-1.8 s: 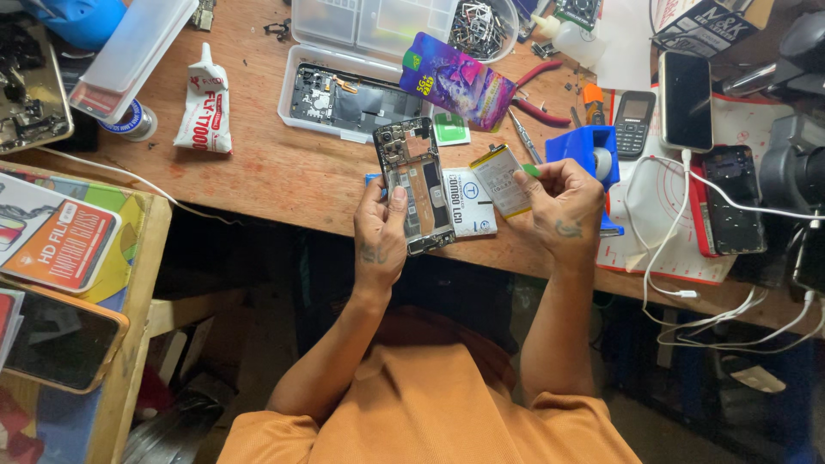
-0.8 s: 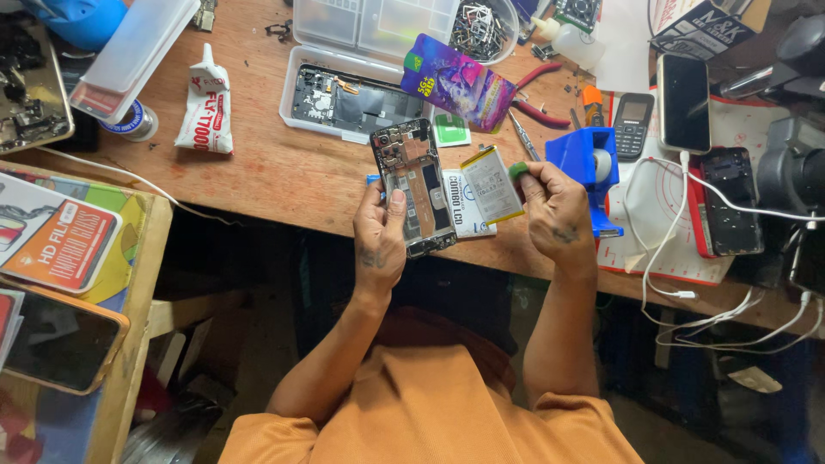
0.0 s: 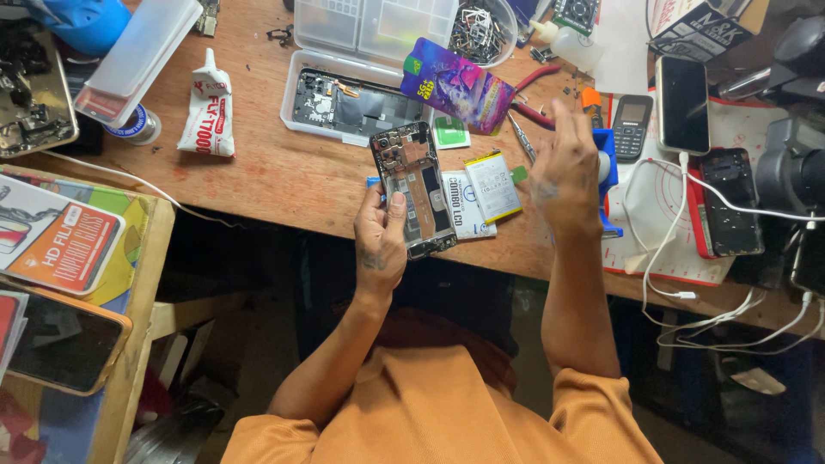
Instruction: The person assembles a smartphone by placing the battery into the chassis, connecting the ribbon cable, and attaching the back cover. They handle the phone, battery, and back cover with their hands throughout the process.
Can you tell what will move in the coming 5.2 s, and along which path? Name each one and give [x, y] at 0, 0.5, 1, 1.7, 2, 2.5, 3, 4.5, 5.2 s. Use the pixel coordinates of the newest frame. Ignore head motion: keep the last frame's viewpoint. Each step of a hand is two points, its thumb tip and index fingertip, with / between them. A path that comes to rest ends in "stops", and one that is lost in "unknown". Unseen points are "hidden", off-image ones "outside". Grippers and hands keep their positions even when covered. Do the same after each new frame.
silver battery with yellow edges: [494, 188] [491, 185] [491, 189] [429, 206] [427, 208] [424, 210] stops
right hand: [546, 136]/[556, 107] [510, 167]/[521, 168] [511, 184]/[533, 157] [447, 202]/[465, 187] [445, 205]/[462, 192] [440, 205]/[455, 192] [443, 213]/[438, 214] [435, 216]/[463, 182] [441, 237]/[443, 200]

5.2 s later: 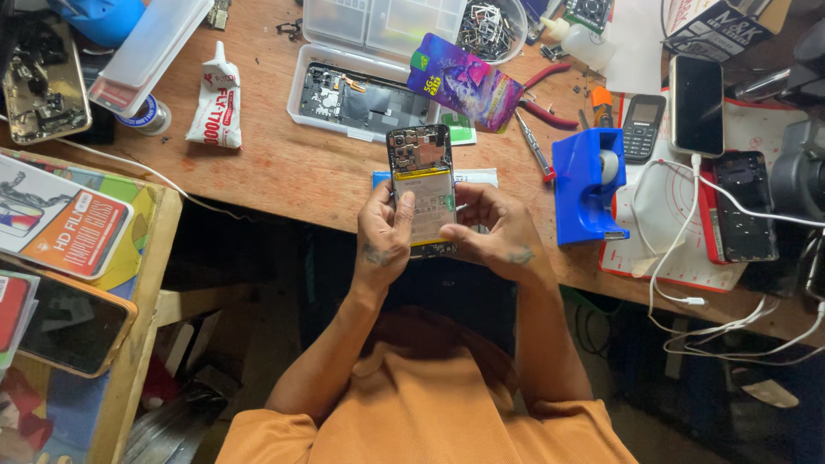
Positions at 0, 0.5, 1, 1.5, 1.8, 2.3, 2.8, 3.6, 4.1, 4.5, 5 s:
left hand: [411, 194]/[420, 183] [421, 201]/[427, 185] [422, 202]/[429, 189] [421, 201]/[429, 188] [422, 201]/[428, 186] [421, 201]/[428, 187] [422, 202]/[429, 188] [414, 196]/[426, 184] [406, 191]/[417, 180] [406, 189]/[415, 179] [401, 192]/[418, 166]
right hand: [445, 232]/[448, 195] [454, 177]/[450, 160] [453, 182]/[450, 163] [454, 180]/[452, 162] [453, 180]/[452, 163] [457, 179]/[452, 161] [454, 180]/[451, 161] [457, 199]/[453, 188] [444, 196]/[444, 177] [450, 203]/[444, 179] [458, 216]/[452, 195]

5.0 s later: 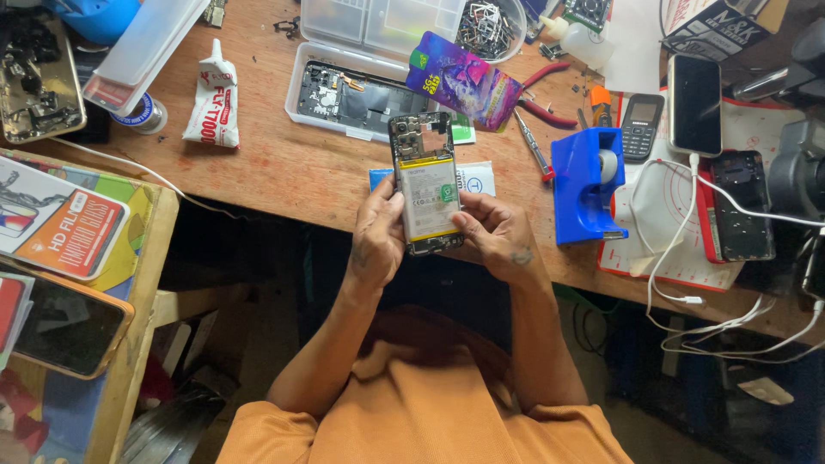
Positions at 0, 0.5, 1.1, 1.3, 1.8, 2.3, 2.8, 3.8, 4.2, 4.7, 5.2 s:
open smartphone chassis: [427, 183] [430, 183] [427, 191] [429, 192] [427, 196] [398, 207] [374, 206] [371, 209] [370, 208] [370, 210] [387, 199]
silver battery with yellow edges: [429, 198] [432, 199] [428, 207] [431, 207] [428, 213] [404, 221] [382, 219] [379, 220] [378, 220] [379, 221] [395, 212]
black phone back cover frame: [361, 98] [361, 98] [361, 98] [361, 98] [361, 98] [361, 98] [361, 98] [353, 92] [361, 59] [446, 40] [537, 85]
purple printed card: [463, 81] [463, 81] [463, 81] [463, 81] [463, 81] [463, 81] [458, 76] [487, 109] [483, 96] [477, 77] [471, 57]
left hand: [400, 193]/[418, 167] [414, 192]/[424, 166] [404, 182]/[419, 184] [421, 214]/[420, 177] [413, 195]/[419, 188] [384, 203]/[392, 195] [357, 207]/[364, 201] [356, 210]/[362, 209] [355, 210]/[363, 209] [355, 212]/[362, 204] [369, 201]/[378, 194]
right hand: [458, 216]/[451, 195] [460, 218]/[452, 196] [451, 224]/[448, 207] [470, 209]/[455, 210] [459, 208]/[450, 215] [453, 213]/[455, 192] [385, 111]/[385, 101] [392, 65]/[393, 70] [405, 50]/[404, 42] [462, 35]/[457, 35] [509, 116]/[498, 122]

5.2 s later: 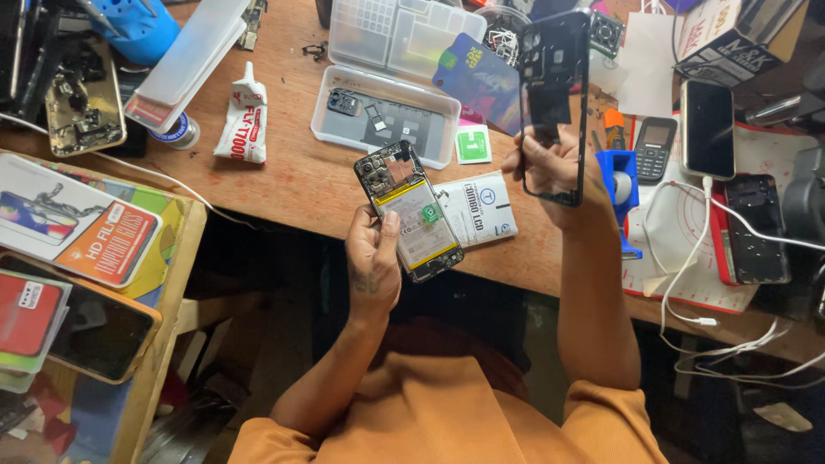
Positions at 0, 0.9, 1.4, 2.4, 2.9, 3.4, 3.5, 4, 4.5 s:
open smartphone chassis: [409, 211] [453, 203] [454, 195] [455, 203] [453, 203] [455, 206] stops
silver battery with yellow edges: [416, 224] [459, 216] [465, 201] [463, 221] stops
black phone back cover frame: [554, 108] [493, 180] [444, 213] [440, 222] [461, 197] [453, 202] [450, 207] [442, 212] [432, 222]
left hand: [392, 213]/[400, 207] [444, 197]/[448, 195] [447, 223]/[440, 208] [445, 218]/[450, 215] [436, 205]/[444, 193] [425, 205]/[425, 169] [434, 209]/[427, 164] [432, 214]/[433, 170] [449, 232]/[436, 174]
right hand: [528, 137]/[517, 142] [535, 204]/[539, 198] [465, 252]/[471, 240] [496, 238]/[497, 228] [514, 238]/[507, 236] [489, 259]/[490, 252] [481, 267]/[482, 258] [461, 278]/[464, 267] [480, 235]/[487, 223]

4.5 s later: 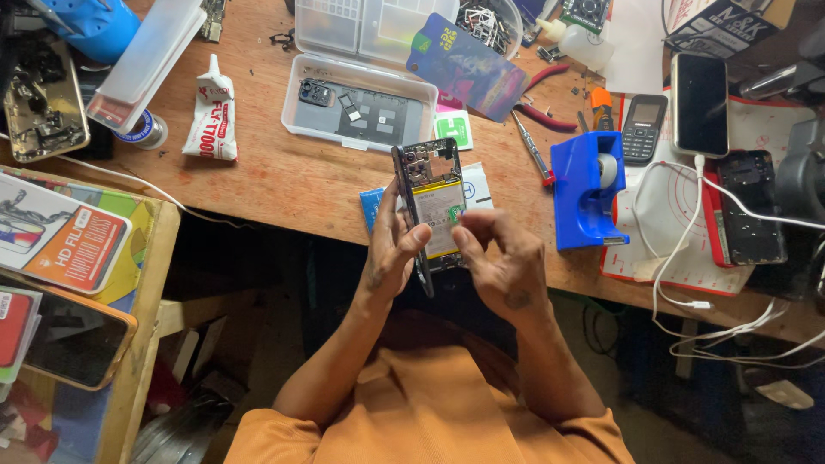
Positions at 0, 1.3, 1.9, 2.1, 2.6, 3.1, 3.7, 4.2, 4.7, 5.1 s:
right hand: [459, 231]/[466, 218] [422, 202]/[437, 183] [426, 205]/[436, 190] [426, 204]/[431, 187] [427, 208]/[427, 187] [429, 217]/[427, 189] [424, 219]/[424, 187] [429, 212]/[441, 198] [425, 206]/[440, 187] [427, 204]/[441, 190]

